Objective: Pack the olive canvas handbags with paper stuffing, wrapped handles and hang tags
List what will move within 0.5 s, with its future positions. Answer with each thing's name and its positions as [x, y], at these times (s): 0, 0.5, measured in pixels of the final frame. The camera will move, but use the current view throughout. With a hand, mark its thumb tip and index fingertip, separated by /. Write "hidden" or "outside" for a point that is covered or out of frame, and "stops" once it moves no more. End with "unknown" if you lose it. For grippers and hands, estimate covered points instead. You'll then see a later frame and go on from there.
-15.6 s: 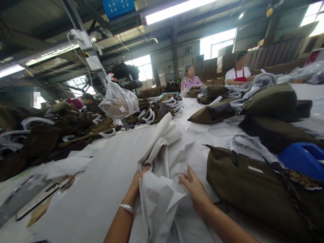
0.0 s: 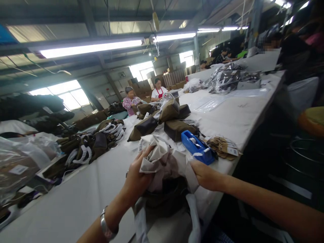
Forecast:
right hand: [180, 171]/[175, 168] [182, 172]/[175, 161]

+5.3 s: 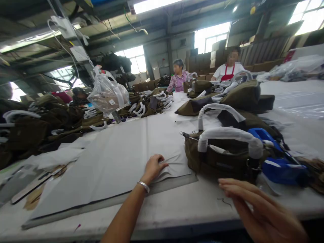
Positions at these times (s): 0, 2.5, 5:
olive canvas handbag: [223, 154] [232, 158] [260, 166]
white stuffing paper sheet: [119, 162] outside hidden
left hand: [167, 163]/[164, 161] [223, 141]/[231, 153] [200, 128]/[200, 128]
right hand: [231, 199]/[225, 191] [257, 105]/[247, 87] unknown

